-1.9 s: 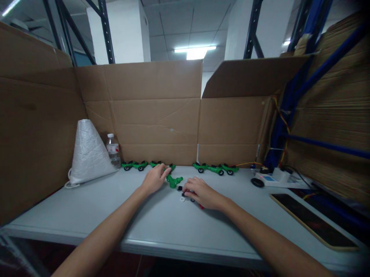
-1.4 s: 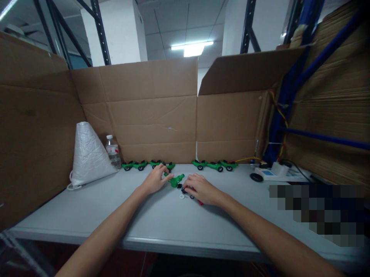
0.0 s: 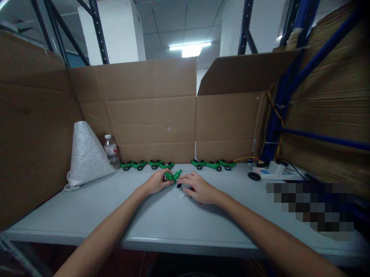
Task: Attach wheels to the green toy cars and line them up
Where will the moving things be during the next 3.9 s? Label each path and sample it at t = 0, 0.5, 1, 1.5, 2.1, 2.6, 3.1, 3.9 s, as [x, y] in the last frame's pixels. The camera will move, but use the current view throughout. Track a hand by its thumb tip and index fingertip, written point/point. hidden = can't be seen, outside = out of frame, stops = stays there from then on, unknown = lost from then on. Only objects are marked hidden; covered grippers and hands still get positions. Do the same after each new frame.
green toy car body: [173, 176] [169, 167] [169, 167] [168, 169] [169, 169] [168, 171] [171, 170] [172, 171]
small black toy car part: hidden hidden hidden hidden [186, 180] [185, 178] [188, 172] [186, 174]
left hand: [174, 182]/[172, 177] [171, 172]/[170, 168] [170, 166]/[170, 167] [167, 163]/[165, 174] [169, 165]/[167, 171] [171, 166]/[169, 171] [172, 166]/[169, 170] [175, 168]/[172, 171]
right hand: [184, 190]/[178, 186] [184, 190]/[179, 186] [184, 190]/[179, 186] [184, 191]/[180, 189] [189, 182]/[183, 183] [187, 178]/[187, 182] [190, 172]/[187, 172] [188, 175]/[185, 176]

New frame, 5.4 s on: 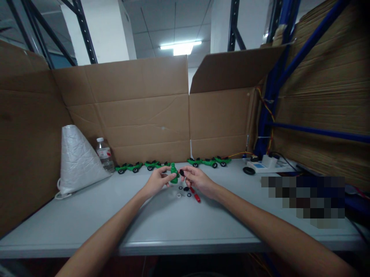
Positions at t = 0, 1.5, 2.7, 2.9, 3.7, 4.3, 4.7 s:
right hand: [182, 172]/[180, 173] [181, 174]/[183, 175] [181, 174]/[185, 180] [181, 175]/[186, 181] [183, 176]/[186, 180] [182, 171]/[188, 177] [181, 172]/[185, 178]

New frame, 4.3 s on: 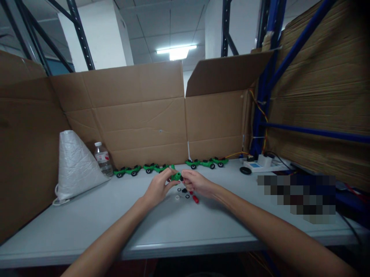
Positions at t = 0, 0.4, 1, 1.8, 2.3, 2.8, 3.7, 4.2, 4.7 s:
left hand: [179, 183]/[179, 176] [176, 180]/[174, 173] [176, 177]/[176, 172] [175, 174]/[178, 171] [176, 175]/[177, 182] [178, 177]/[178, 175] [177, 181]/[182, 173] [178, 180]/[179, 172] [178, 177]/[180, 177]

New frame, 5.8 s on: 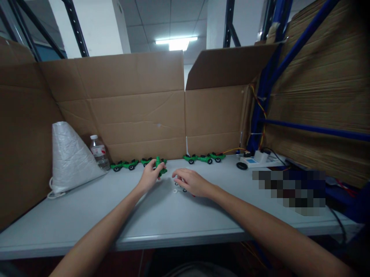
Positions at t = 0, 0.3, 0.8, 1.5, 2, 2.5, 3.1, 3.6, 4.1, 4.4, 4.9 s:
green toy car body: [160, 168] [158, 165] [161, 166] [161, 167] [161, 169] [160, 173] [163, 175] [164, 175] [164, 170] stops
right hand: [176, 181]/[174, 180] [176, 190]/[179, 188] [179, 185]/[177, 186] [179, 187]/[175, 186] [179, 186]/[176, 187] [182, 182]/[178, 182] [183, 180]/[183, 180] [183, 185]/[183, 184] [185, 182]/[183, 184] stops

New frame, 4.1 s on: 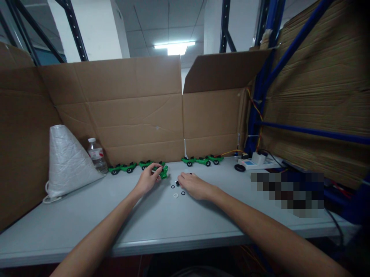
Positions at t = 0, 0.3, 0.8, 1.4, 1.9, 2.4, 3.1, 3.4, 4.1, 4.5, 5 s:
green toy car body: [162, 172] [162, 171] [162, 172] [163, 173] [168, 172] [170, 175] [172, 177] [171, 179] [170, 176] [165, 174] [167, 176]
left hand: [163, 168]/[162, 168] [162, 167]/[161, 167] [163, 167]/[161, 166] [162, 166]/[160, 167] [168, 171]/[167, 169] [172, 177]/[170, 171] [174, 179]/[173, 174] [174, 180]/[173, 175] [171, 175]/[170, 172] [168, 173]/[164, 171] [167, 178]/[163, 177]
right hand: [183, 184]/[181, 186] [185, 183]/[181, 185] [184, 184]/[180, 185] [183, 183]/[181, 184] [179, 173]/[178, 175] [177, 174]/[174, 172] [177, 175]/[174, 175] [176, 175]/[175, 177] [176, 174]/[170, 172] [181, 175]/[182, 175] [184, 178]/[185, 179]

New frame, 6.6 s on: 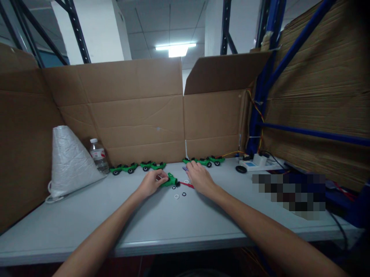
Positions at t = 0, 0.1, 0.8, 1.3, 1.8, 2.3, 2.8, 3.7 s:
green toy car body: [170, 181] [171, 182] [176, 185] [180, 189] stops
purple-handled screwdriver: [186, 169] [186, 165] [183, 163] [181, 165] [179, 167] [176, 168] [176, 167] [182, 162]
left hand: [169, 179]/[167, 180] [170, 180]/[169, 181] [175, 184]/[175, 184] [179, 187]/[176, 187] stops
right hand: [188, 171]/[188, 170] [186, 167]/[186, 166] [183, 167]/[180, 163] [180, 169]/[178, 166] [179, 170]/[178, 167] [176, 173]/[175, 173] [173, 174]/[177, 174] [181, 167]/[181, 166]

